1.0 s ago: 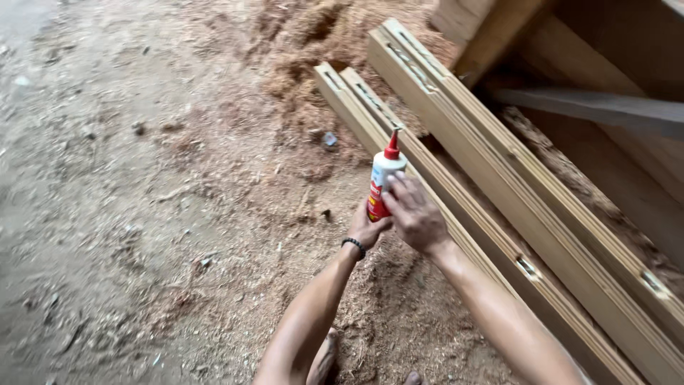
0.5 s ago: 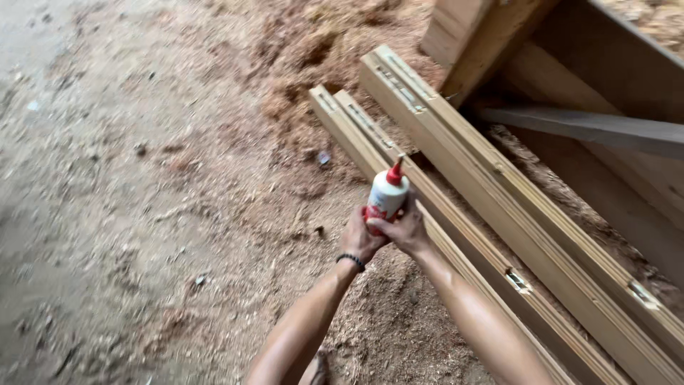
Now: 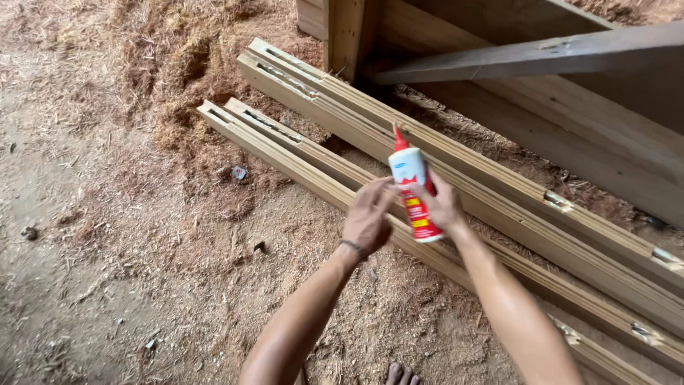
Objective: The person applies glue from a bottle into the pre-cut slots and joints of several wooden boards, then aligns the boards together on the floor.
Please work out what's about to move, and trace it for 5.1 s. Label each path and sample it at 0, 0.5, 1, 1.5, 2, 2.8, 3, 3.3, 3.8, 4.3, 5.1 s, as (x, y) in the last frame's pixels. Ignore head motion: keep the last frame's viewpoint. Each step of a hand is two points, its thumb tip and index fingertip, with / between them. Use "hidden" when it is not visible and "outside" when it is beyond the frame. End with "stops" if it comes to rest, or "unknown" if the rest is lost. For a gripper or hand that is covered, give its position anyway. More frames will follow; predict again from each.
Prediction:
white and red glue bottle: (414, 190) (495, 171) (501, 193) (497, 192) (507, 199) (492, 192) (488, 199) (485, 199) (525, 201) (495, 196) outside
left hand: (385, 230)/(397, 195) (487, 215)/(481, 161) (498, 230)/(494, 192) (492, 226)/(487, 190) (498, 233)/(496, 196) (493, 227)/(487, 186) (484, 233)/(480, 193) (426, 243)/(426, 210) (419, 247)/(421, 211) (419, 247)/(422, 210) (447, 241)/(444, 223)
right hand: (405, 194)/(415, 172) (479, 207)/(479, 181) (481, 222)/(487, 204) (475, 219)/(481, 205) (483, 226)/(495, 211) (475, 226)/(498, 206) (474, 222)/(493, 209) (471, 227)/(501, 199) (488, 220)/(534, 206) (469, 223)/(507, 201) (674, 314)/(673, 310)

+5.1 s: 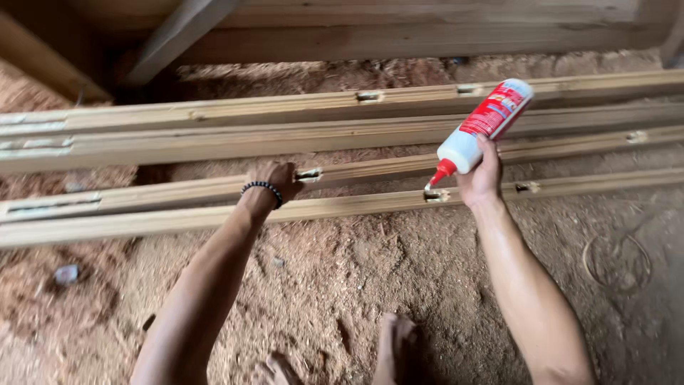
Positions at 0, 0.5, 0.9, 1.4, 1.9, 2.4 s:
white and red glue bottle: (484, 127) (510, 135) (481, 156) (474, 159) (484, 162) (477, 160)
left hand: (305, 195)/(297, 180) (501, 173)/(494, 132) (483, 190)/(470, 153) (476, 192)/(463, 156) (490, 194)/(477, 155) (481, 195)/(468, 154)
right hand: (478, 138)/(480, 132) (463, 176)/(500, 149) (444, 187)/(471, 173) (450, 188)/(472, 175) (461, 191)/(481, 178) (456, 189)/(480, 172)

